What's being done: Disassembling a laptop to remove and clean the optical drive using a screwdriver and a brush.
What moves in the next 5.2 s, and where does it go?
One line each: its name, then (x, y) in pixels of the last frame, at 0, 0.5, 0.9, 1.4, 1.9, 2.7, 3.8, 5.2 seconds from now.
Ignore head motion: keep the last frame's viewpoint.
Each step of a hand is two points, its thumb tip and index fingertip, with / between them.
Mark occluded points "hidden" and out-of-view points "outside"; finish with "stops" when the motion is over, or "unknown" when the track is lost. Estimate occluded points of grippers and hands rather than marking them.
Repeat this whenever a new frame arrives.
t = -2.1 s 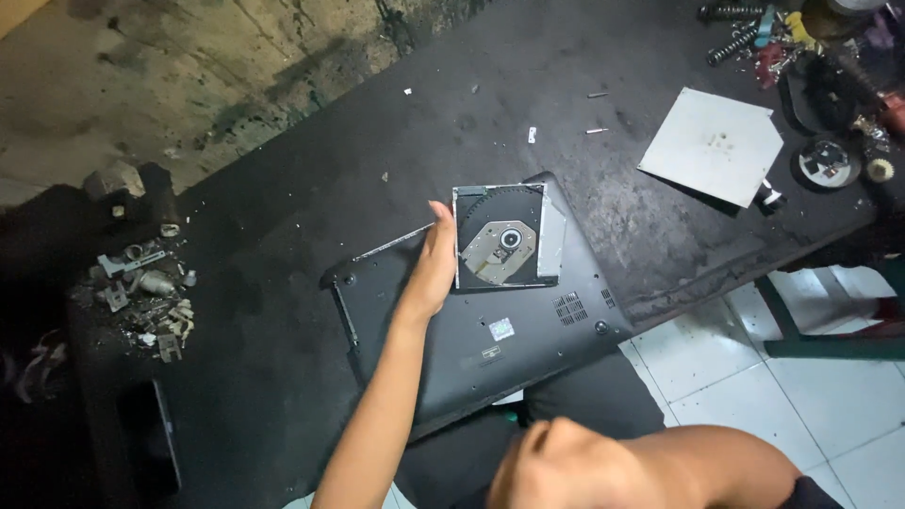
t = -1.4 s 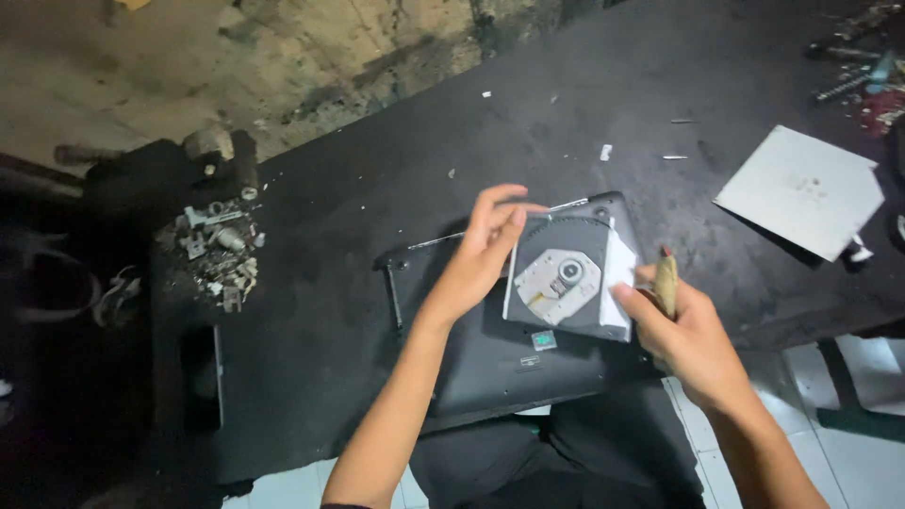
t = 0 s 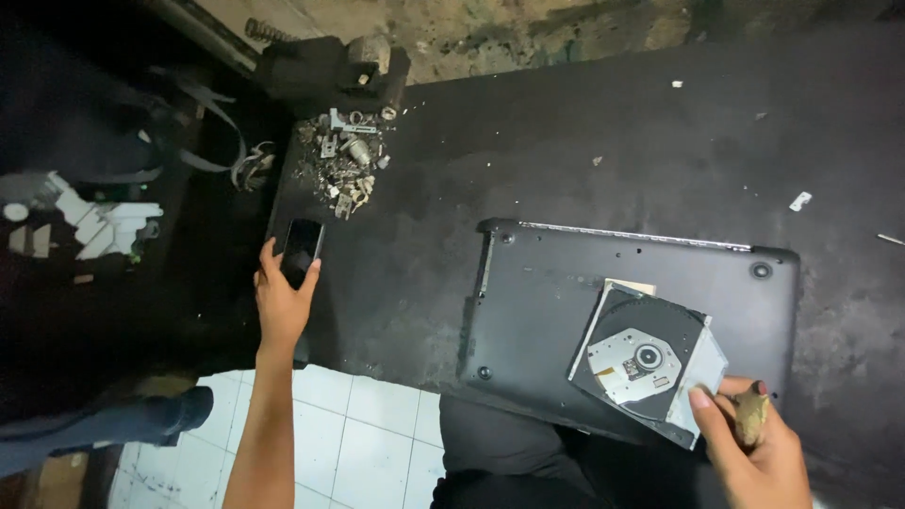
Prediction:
left hand: (317, 266)/(272, 241) (316, 266)/(266, 242) (316, 267)/(267, 243) (316, 266)/(270, 244) (316, 266)/(272, 247) (315, 269)/(273, 254) (541, 338)/(545, 329) (539, 331)/(540, 332)
right hand: (697, 400)/(697, 400) (697, 399)/(701, 400) (696, 399)/(703, 399) (697, 399)/(697, 397) (696, 397)/(693, 398) (698, 399)/(699, 412) (702, 386)/(687, 378) (713, 391)/(717, 361)

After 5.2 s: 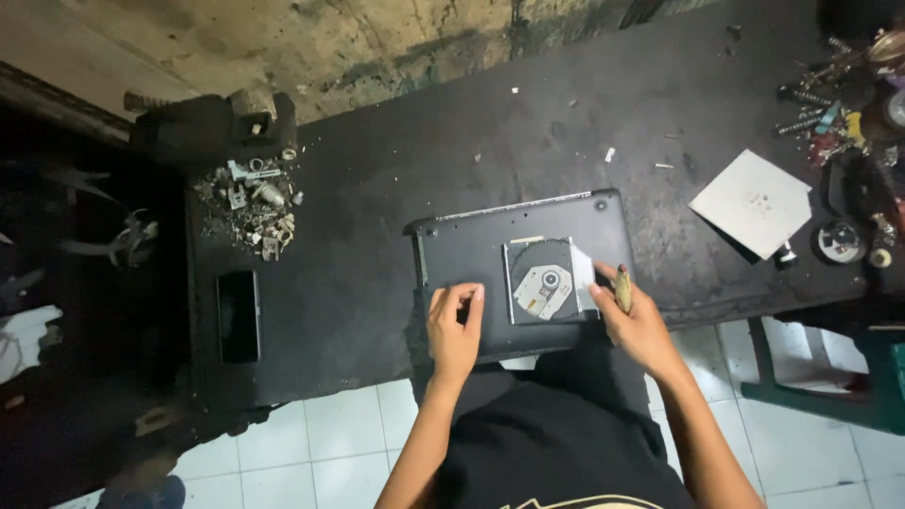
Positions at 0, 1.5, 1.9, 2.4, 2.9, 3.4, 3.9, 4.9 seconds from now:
optical drive: (549, 281) (534, 294) (555, 295) stops
wooden-handled brush: (622, 290) (615, 304) (656, 311) (634, 321) (632, 311) (641, 303) (645, 304) (623, 329)
left hand: (479, 290)/(479, 291) (469, 263)/(536, 257) (503, 249)/(560, 255) (501, 250)/(560, 257) (503, 250)/(562, 259) (501, 257)/(558, 263) (498, 261)/(551, 266) (504, 257)/(557, 261)
right hand: (595, 290)/(593, 271) (585, 307)/(587, 284) (666, 294)/(638, 299) (630, 308)/(629, 319) (624, 302)/(626, 307) (631, 295)/(629, 291) (639, 294)/(638, 298) (627, 323)/(623, 322)

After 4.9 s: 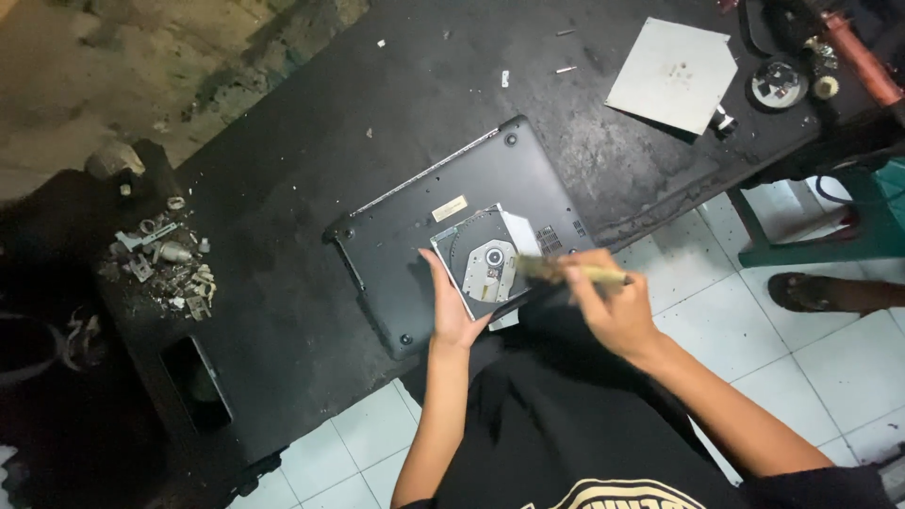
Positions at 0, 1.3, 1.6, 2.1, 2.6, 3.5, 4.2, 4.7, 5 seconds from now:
wooden-handled brush: (568, 270) (568, 238) (559, 238) (554, 248) (556, 246) (557, 237) (569, 254) (560, 243) (564, 234)
left hand: (416, 238)/(481, 219) (423, 238)/(486, 219) (424, 239)/(485, 218) (422, 240)/(485, 219) (421, 242)/(485, 219) (419, 240)/(485, 220) (417, 244)/(483, 224) (421, 244)/(471, 223) (273, 331)/(270, 304)
right hand: (571, 262)/(566, 262) (558, 232)/(556, 241) (553, 237)/(550, 239) (541, 237)/(540, 249) (552, 235)/(545, 251) (558, 230)/(548, 249) (564, 225)/(554, 254) (538, 250)/(538, 241) (539, 242)/(539, 239)

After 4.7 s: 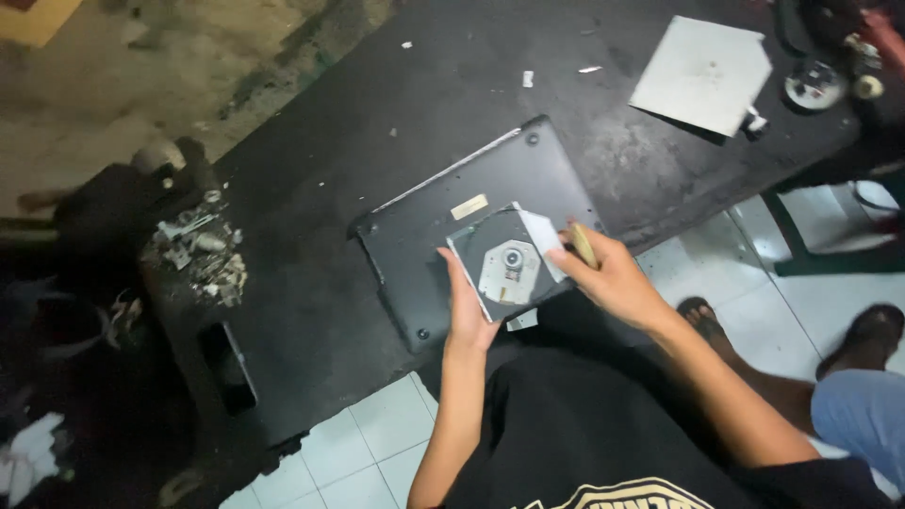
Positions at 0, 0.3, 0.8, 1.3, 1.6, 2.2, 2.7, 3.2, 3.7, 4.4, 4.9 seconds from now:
left hand: (442, 240)/(492, 222) (298, 317)/(297, 293) (240, 352)/(195, 355) (235, 352)/(164, 370) (236, 353)/(168, 371) (238, 353)/(179, 367) (237, 352)/(183, 364) stops

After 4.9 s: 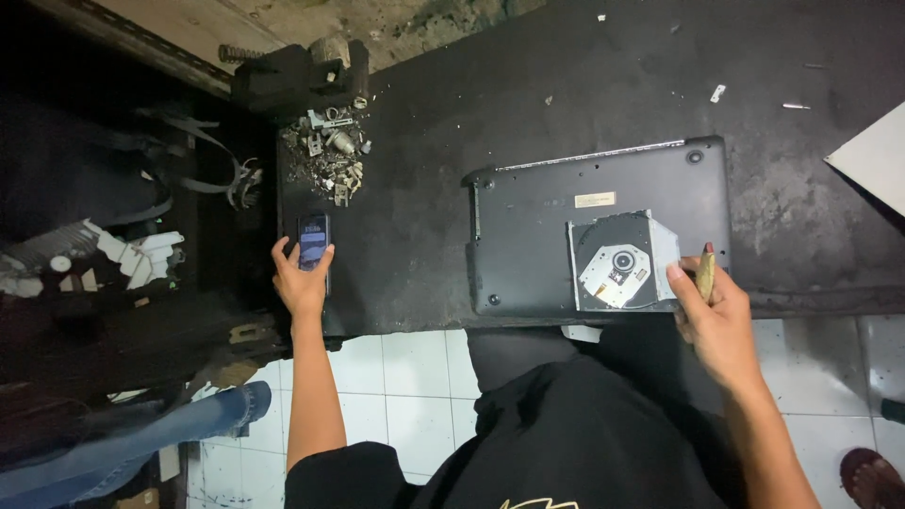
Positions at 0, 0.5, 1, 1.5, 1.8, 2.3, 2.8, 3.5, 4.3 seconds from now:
optical drive: (622, 262) (622, 261) (640, 259) (600, 242) (603, 236) (596, 236) (590, 235) stops
wooden-handled brush: (706, 273) (706, 273) (738, 279) (756, 267) (642, 245) (627, 212) (608, 200) (601, 202) (585, 208)
left hand: (331, 248)/(290, 241) (331, 248)/(289, 240) (339, 242)/(295, 236) (579, 242)/(565, 205) (547, 235)/(557, 225) (544, 219)/(569, 210) (513, 212)/(572, 202) (507, 214)/(565, 203) (530, 217)/(581, 209)
right hand: (672, 271)/(663, 275) (673, 271)/(665, 277) (703, 268)/(696, 268) (748, 249)/(713, 255) (661, 231)/(650, 240) (621, 201)/(617, 211) (581, 197)/(583, 218) (589, 194)/(593, 214) (569, 202)/(574, 213)

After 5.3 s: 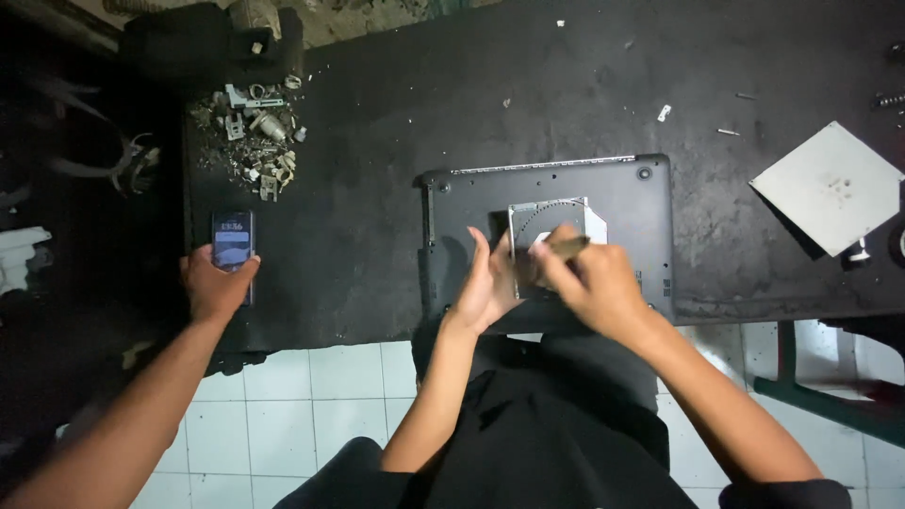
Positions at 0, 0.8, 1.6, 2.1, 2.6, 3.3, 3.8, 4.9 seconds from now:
wooden-handled brush: (560, 250) (639, 211) (614, 221) (644, 247) (642, 249) (620, 241) (627, 225) (621, 244)
left hand: (469, 227)/(530, 213) (514, 248)/(531, 228) (510, 242)/(542, 228) (507, 244)/(539, 228) (504, 238)/(541, 225) stops
right hand: (542, 250)/(553, 264) (615, 197)/(616, 209) (602, 213)/(609, 223) (634, 232)/(636, 248) (632, 231)/(641, 260) (616, 227)/(617, 249) (620, 222)/(616, 233) (618, 228)/(619, 271)

